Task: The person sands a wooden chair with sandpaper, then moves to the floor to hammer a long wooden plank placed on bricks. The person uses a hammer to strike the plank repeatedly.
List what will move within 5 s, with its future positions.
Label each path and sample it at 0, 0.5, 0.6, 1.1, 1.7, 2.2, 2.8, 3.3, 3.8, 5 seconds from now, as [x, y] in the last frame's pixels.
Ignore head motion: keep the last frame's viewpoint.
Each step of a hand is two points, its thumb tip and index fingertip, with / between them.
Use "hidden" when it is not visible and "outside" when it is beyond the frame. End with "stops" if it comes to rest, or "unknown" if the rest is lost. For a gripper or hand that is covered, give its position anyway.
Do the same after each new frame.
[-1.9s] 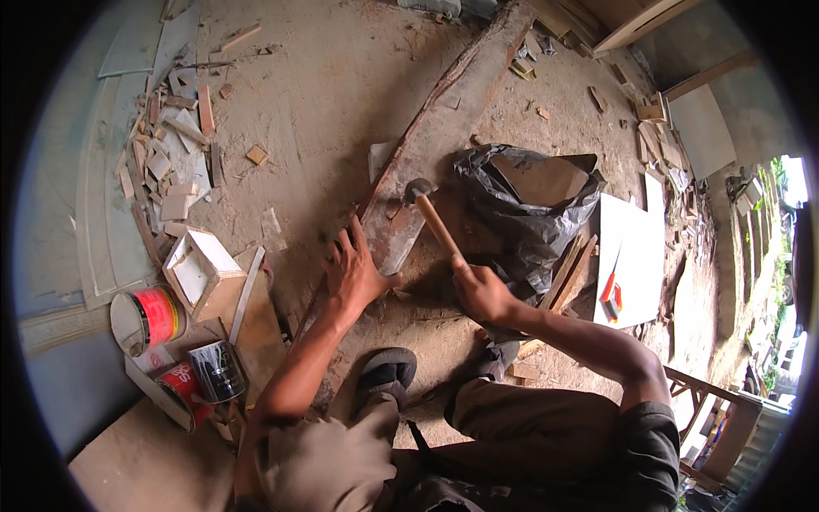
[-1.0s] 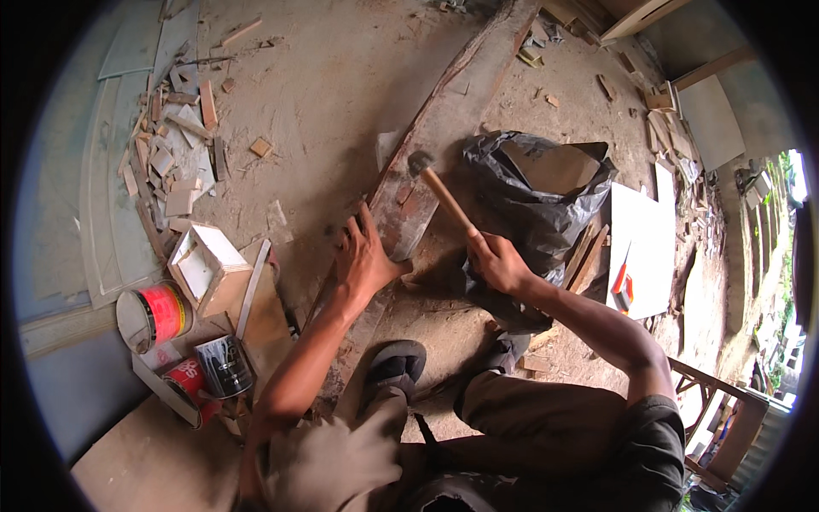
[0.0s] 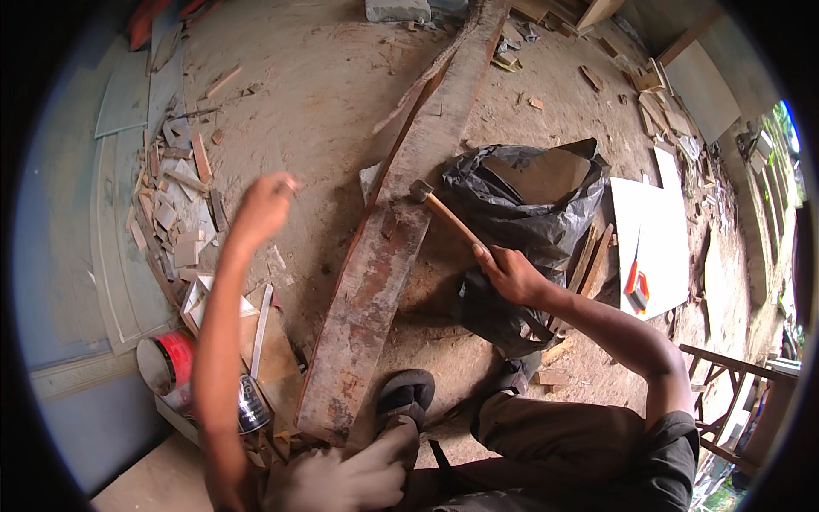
claw hammer with wooden handle: [450, 219] [452, 221] [454, 220] [496, 236] [414, 267] [460, 280] [439, 243] [450, 253] [445, 259] [393, 253]
long weathered wooden plank: [404, 192] [404, 192] [404, 197] [382, 187] [331, 229] [378, 265] [386, 254] [394, 236] [388, 250] [373, 249]
left hand: [294, 182]/[297, 185] [360, 271]/[333, 243] [384, 299]/[337, 261] [348, 329]/[334, 267] [279, 282]/[295, 266] [347, 304]/[354, 296] [361, 293]/[365, 281] [371, 292]/[359, 263] [345, 406]/[344, 394] [334, 368]/[320, 351]
right hand: [479, 250]/[492, 269] [476, 254]/[488, 273] [478, 251]/[484, 280] [512, 270]/[496, 289] [451, 300]/[442, 298] [516, 294]/[504, 305] [492, 238]/[487, 270] [496, 241]/[494, 269] [479, 270]/[494, 279] [373, 216]/[396, 218]

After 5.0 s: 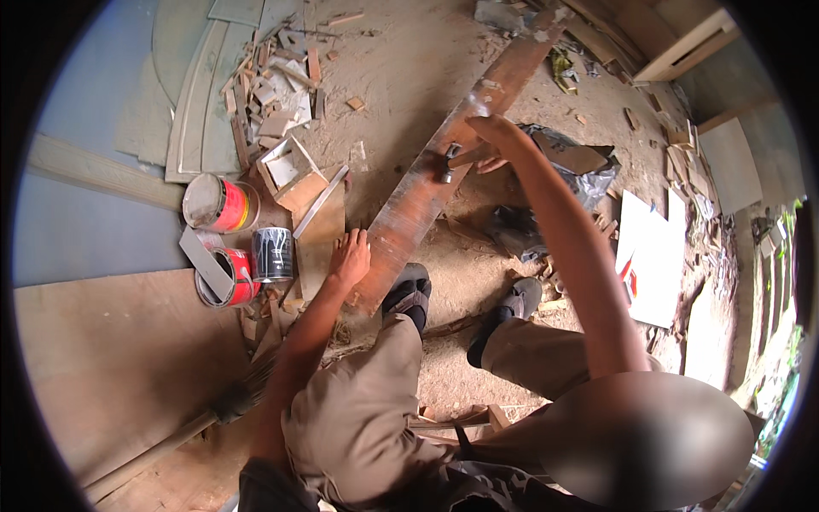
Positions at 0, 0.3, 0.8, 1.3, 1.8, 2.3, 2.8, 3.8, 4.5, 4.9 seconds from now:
claw hammer with wooden handle: [466, 157] [454, 162] [464, 166] [460, 140] [472, 149] [478, 163] [453, 162] [465, 164] [462, 174] [472, 173]
long weathered wooden plank: [438, 169] [460, 144] [460, 144] [460, 144] [460, 144] [460, 144] [460, 144] [460, 144] [460, 144] [467, 146]
thin white wooden strip: [320, 201] [321, 201] [333, 208] [347, 216] stops
left hand: [371, 250]/[364, 234] [324, 215]/[317, 199] [413, 133]/[403, 132] [443, 114]/[487, 137] [448, 129]/[489, 146] [444, 140]/[484, 158] [437, 140]/[453, 131] [438, 141]/[456, 136] [404, 170]/[416, 163] [425, 183]/[415, 177]
right hand: [465, 125]/[474, 139] [447, 98]/[460, 117] [471, 105]/[459, 128] [486, 113]/[461, 138] [499, 122]/[473, 157] [510, 143]/[478, 173] [475, 96]/[434, 80] [483, 67]/[466, 47] [448, 171]/[452, 184] [466, 175]/[475, 182]

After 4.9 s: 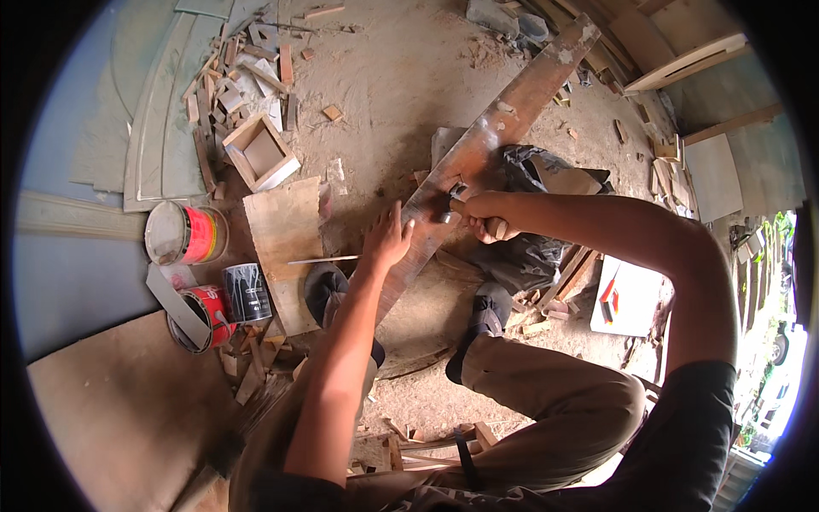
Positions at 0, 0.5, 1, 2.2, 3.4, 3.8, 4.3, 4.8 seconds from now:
claw hammer with wooden handle: [466, 209] [466, 215] [489, 224] [516, 226] [490, 225] [483, 223] stops
long weathered wooden plank: [458, 173] [462, 178] [480, 181] [479, 189] [474, 195] [471, 189] [475, 187] [468, 191]
left hand: [411, 213]/[399, 205] [405, 227]/[395, 229] [411, 229]/[397, 236] [402, 229]/[393, 236] [404, 229]/[395, 237] [409, 228]/[400, 236] stops
right hand: [458, 209]/[469, 219] [467, 225]/[480, 221] [499, 241]/[506, 249] [527, 251]/[523, 257] [507, 226]/[507, 237] [495, 217]/[492, 229] [489, 232]/[491, 246] [484, 233]/[497, 244]

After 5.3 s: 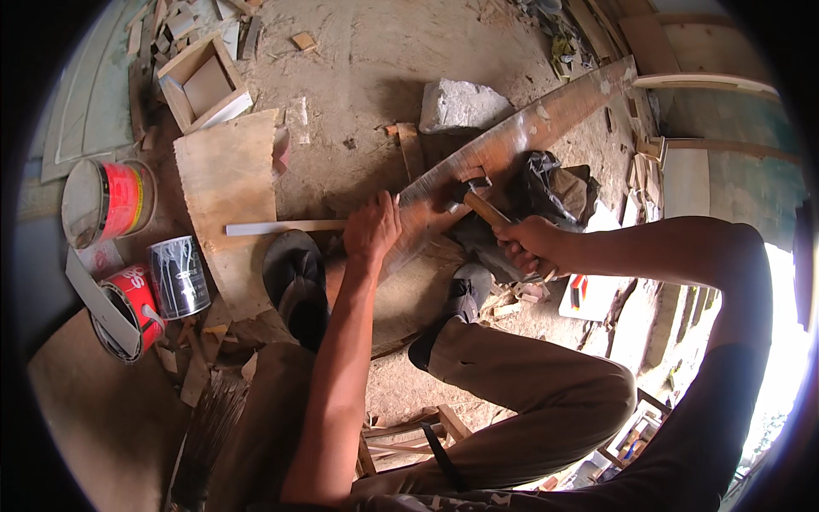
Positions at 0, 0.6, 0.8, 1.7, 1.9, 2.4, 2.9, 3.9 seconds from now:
claw hammer with wooden handle: [489, 214] [494, 227] [495, 229] [497, 230] [495, 234] [489, 256] [480, 237] [439, 205]
long weathered wooden plank: [480, 166] [489, 186] [489, 186] [499, 184] [505, 179] [522, 173] [502, 178] [470, 133]
left hand: [397, 199]/[383, 204] [404, 207]/[392, 208] [404, 209]/[392, 209] [406, 210]/[391, 210] [415, 219]/[390, 204] [400, 229]/[385, 196] [397, 208]/[390, 181] [338, 176]/[368, 130]
right hand: [494, 228]/[505, 243] [494, 238]/[501, 249] [494, 240]/[505, 253] [486, 239]/[498, 246] [489, 240]/[500, 247] [485, 267]/[486, 280] [472, 259]/[472, 275] [425, 224]/[433, 241]

